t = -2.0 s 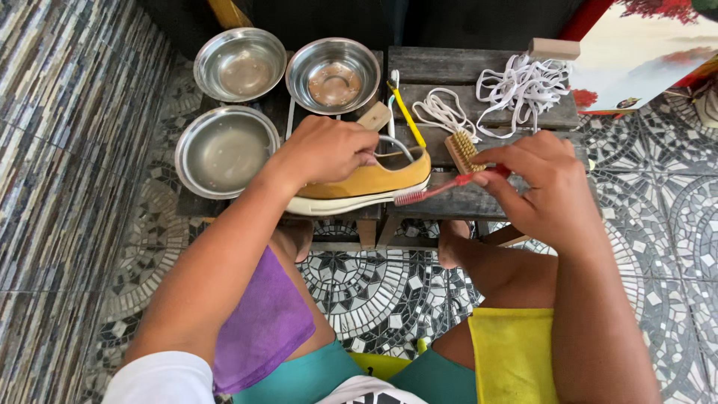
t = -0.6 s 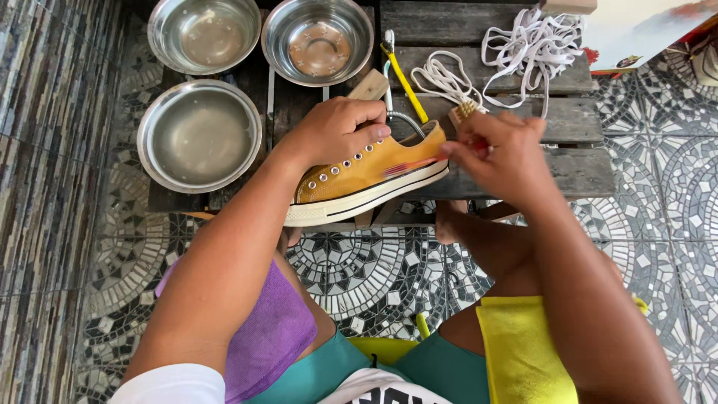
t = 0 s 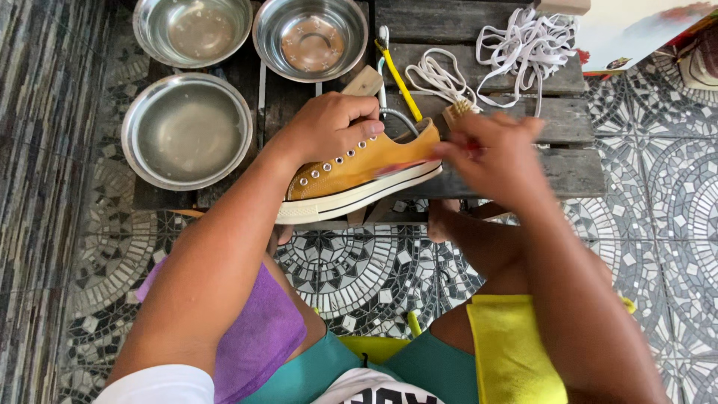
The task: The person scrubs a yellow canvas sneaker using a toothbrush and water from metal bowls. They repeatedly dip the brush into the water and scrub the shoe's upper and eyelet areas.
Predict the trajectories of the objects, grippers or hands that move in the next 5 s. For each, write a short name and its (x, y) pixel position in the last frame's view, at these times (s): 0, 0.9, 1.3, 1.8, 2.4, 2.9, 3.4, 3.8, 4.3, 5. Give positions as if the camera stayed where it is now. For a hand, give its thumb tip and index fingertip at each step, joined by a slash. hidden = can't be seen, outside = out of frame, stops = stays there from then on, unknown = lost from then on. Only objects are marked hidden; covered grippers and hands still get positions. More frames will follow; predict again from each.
red toothbrush: (433, 158) (425, 159) (421, 158) (419, 161) (454, 153) (412, 154) (414, 156) (422, 147) (391, 163) (383, 169)
right hand: (433, 148)/(458, 143) (422, 149)/(448, 145) (422, 148)/(448, 143) (422, 154)/(444, 148) (452, 146)/(479, 138) (414, 150)/(439, 140) (413, 150)/(439, 137) (422, 144)/(449, 133) (391, 159)/(417, 150) (384, 164)/(407, 153)

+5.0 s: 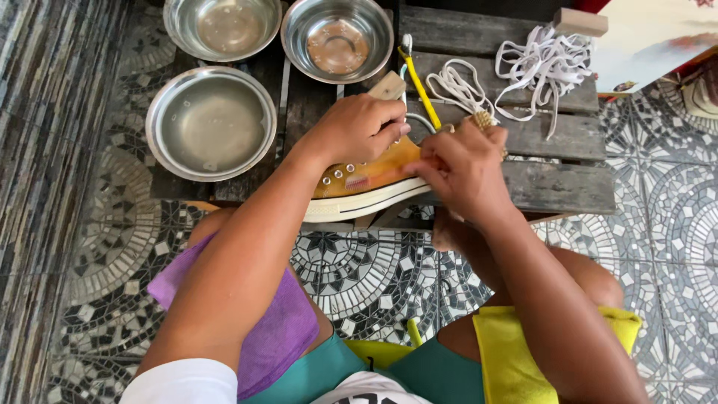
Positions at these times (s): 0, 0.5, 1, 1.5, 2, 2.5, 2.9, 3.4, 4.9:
red toothbrush: (404, 173) (431, 160) (458, 157) (448, 163) (436, 162) (478, 154) (479, 152) (408, 175) (456, 160)
left hand: (402, 129)/(395, 134) (400, 129)/(394, 135) (402, 130)/(393, 134) (401, 129)/(392, 132) (400, 127)/(391, 132) (399, 121)/(391, 128) (401, 122)/(382, 128) (403, 127)/(395, 131) (399, 126)/(389, 132)
right hand: (406, 168)/(429, 158) (430, 159)/(455, 148) (458, 154)/(487, 146) (451, 160)/(478, 154) (437, 162)/(464, 153) (487, 153)/(508, 147) (483, 147)/(508, 145) (408, 168)/(433, 161) (450, 161)/(479, 149)

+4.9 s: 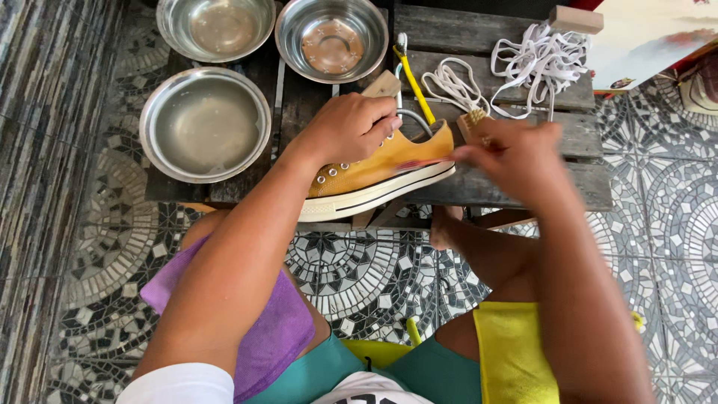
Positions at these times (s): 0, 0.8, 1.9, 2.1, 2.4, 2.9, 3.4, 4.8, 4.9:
red toothbrush: (452, 158) (400, 172) (413, 164) (393, 173) (430, 162) (427, 163) (411, 168) (384, 174) (418, 166)
right hand: (446, 159)/(476, 147) (397, 171)/(424, 162) (411, 157)/(435, 147) (391, 170)/(412, 160) (433, 155)/(452, 147) (430, 161)/(451, 148) (409, 170)/(430, 149) (380, 175)/(411, 146) (419, 166)/(456, 138)

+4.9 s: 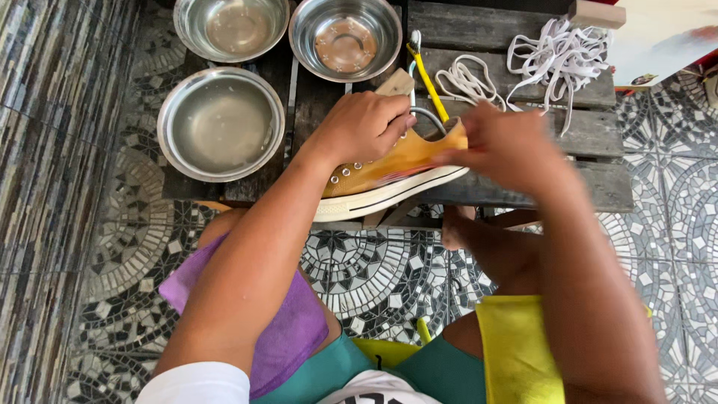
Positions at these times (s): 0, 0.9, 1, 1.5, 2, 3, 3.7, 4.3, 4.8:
red toothbrush: (432, 166) (456, 157) (483, 150) (425, 169) (463, 154) (463, 152) (464, 151) (435, 163) (443, 161)
right hand: (432, 166)/(470, 138) (479, 148)/(498, 163) (491, 142)/(509, 152) (427, 163)/(449, 166) (469, 152)/(489, 156) (457, 146)/(483, 168) (462, 148)/(484, 158) (436, 160)/(464, 166) (446, 152)/(475, 164)

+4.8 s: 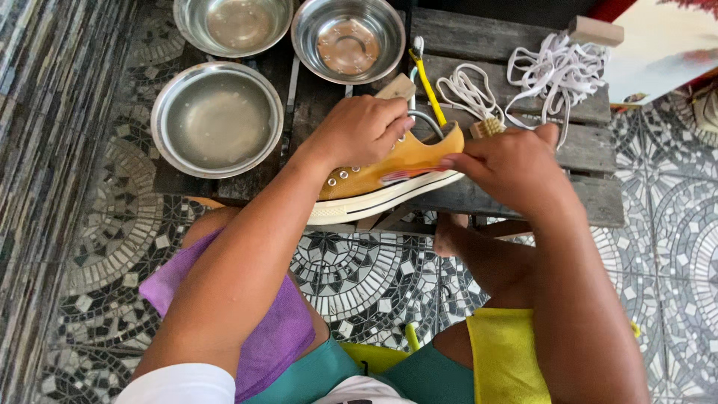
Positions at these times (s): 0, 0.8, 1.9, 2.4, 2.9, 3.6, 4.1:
red toothbrush: (441, 167) (450, 169) (357, 108) (267, 111) (266, 107) (271, 116) (268, 118)
left hand: (409, 123)/(397, 126) (416, 133)/(394, 142) outside (170, 30)/(154, 27) outside/(73, 10) outside/(40, 6) outside/(57, 8)
right hand: (444, 159)/(472, 172) (449, 164)/(477, 167) (372, 112)/(406, 120) (283, 108)/(292, 107) (267, 108)/(301, 112) (272, 118)/(306, 140) (274, 118)/(303, 132)

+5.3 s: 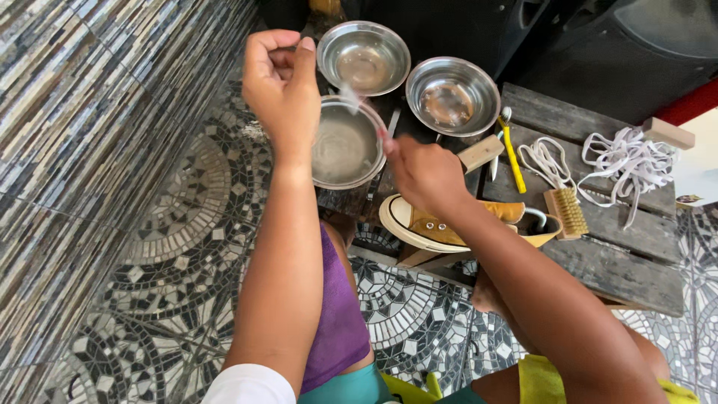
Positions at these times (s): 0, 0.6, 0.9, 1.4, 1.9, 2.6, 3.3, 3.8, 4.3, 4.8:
red toothbrush: (381, 132) (385, 127) (385, 131) (399, 70) (387, 55) (391, 68) (411, 25) (394, 85) (390, 71) (394, 54)
left hand: (305, 41)/(295, 43) (315, 45)/(304, 42) (319, 46)/(308, 43) (333, 48)/(321, 43) (340, 53)/(328, 48) (343, 52)/(330, 46) (350, 52)/(337, 48) (352, 54)/(340, 49) (356, 56)/(343, 50) (349, 53)/(336, 47)
right hand: (386, 143)/(405, 166) (389, 142)/(406, 166) (388, 137)/(408, 171) (396, 72)/(414, 86) (392, 55)/(404, 67) (392, 69)/(403, 91) (423, 35)/(405, 68) (396, 79)/(395, 113) (390, 74)/(386, 109) (396, 66)/(403, 89)

